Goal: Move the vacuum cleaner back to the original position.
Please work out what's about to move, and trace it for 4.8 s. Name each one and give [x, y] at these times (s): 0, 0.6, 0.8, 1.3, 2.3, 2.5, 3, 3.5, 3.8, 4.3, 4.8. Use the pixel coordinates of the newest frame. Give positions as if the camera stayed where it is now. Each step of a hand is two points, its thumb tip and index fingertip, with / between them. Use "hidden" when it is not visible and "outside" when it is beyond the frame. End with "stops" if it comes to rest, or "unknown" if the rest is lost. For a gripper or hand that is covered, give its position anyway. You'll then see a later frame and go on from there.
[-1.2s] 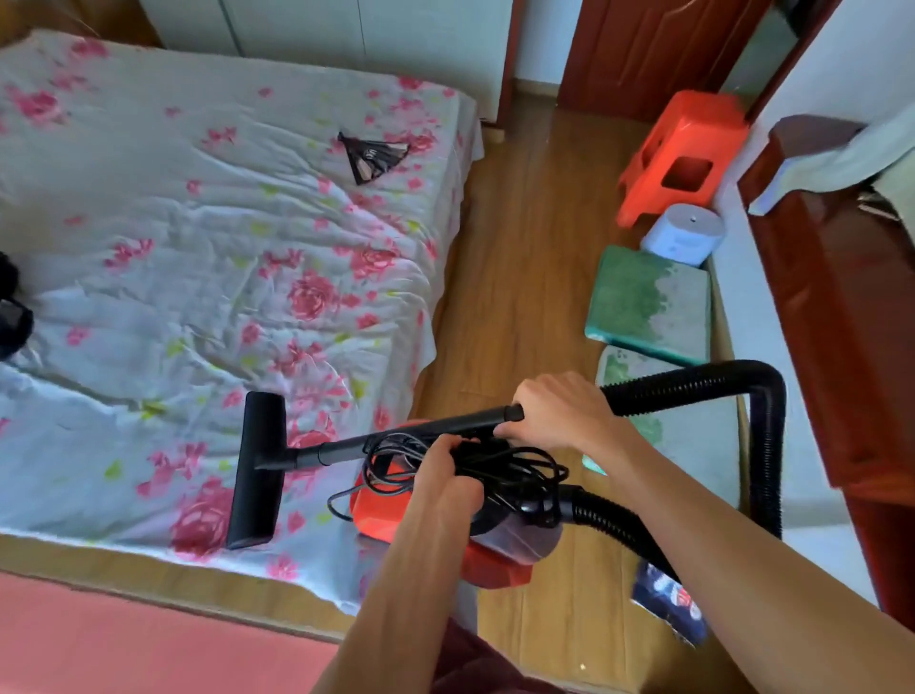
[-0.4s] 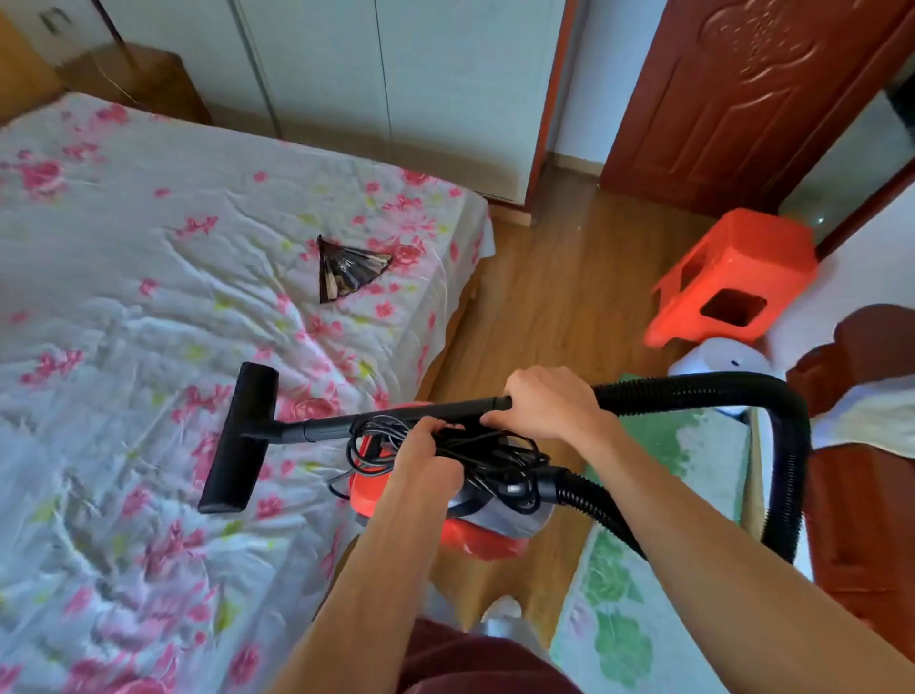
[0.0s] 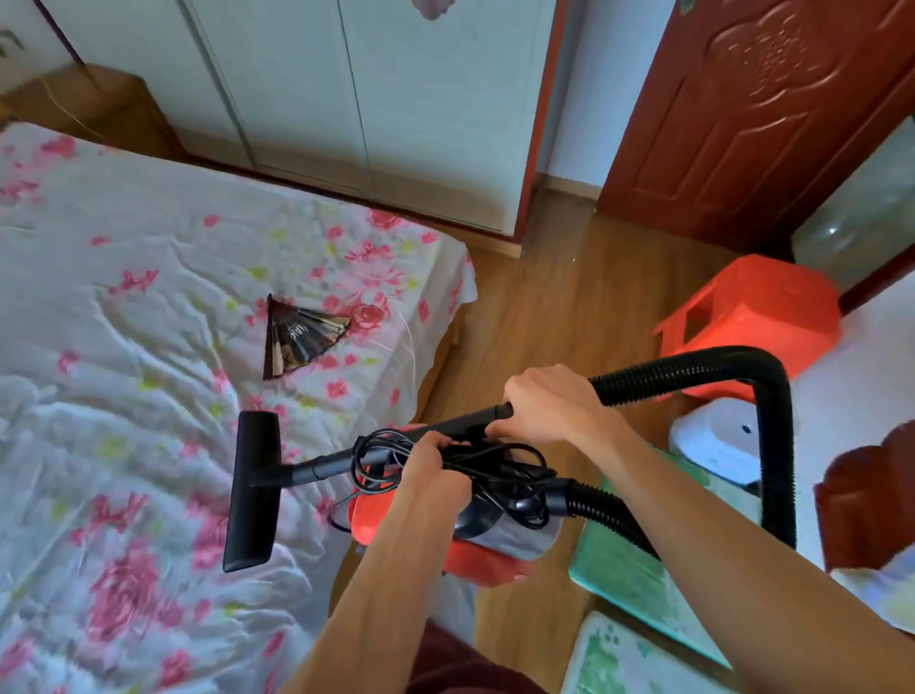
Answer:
red and black vacuum cleaner: [455, 504] [572, 247] [609, 196] [629, 119] [616, 80] [616, 88] [593, 140] [567, 185] [569, 189] stops
left hand: [460, 446]/[461, 441] [574, 228]/[573, 219] [603, 181]/[606, 168] [619, 118]/[623, 109] [613, 93]/[615, 87] [613, 99]/[613, 99] [587, 156]/[587, 156] [569, 199]/[568, 202] [568, 198]/[570, 194] [567, 181]/[573, 190] [562, 179]/[568, 188]
right hand: [485, 425]/[531, 415] [598, 197]/[635, 190] [628, 151]/[660, 139] [643, 75]/[666, 57] [619, 56]/[623, 48] [613, 60]/[614, 56] [585, 111]/[578, 117] [573, 154]/[568, 159] [569, 162]/[565, 164] [561, 183]/[549, 181] [557, 175]/[547, 176]

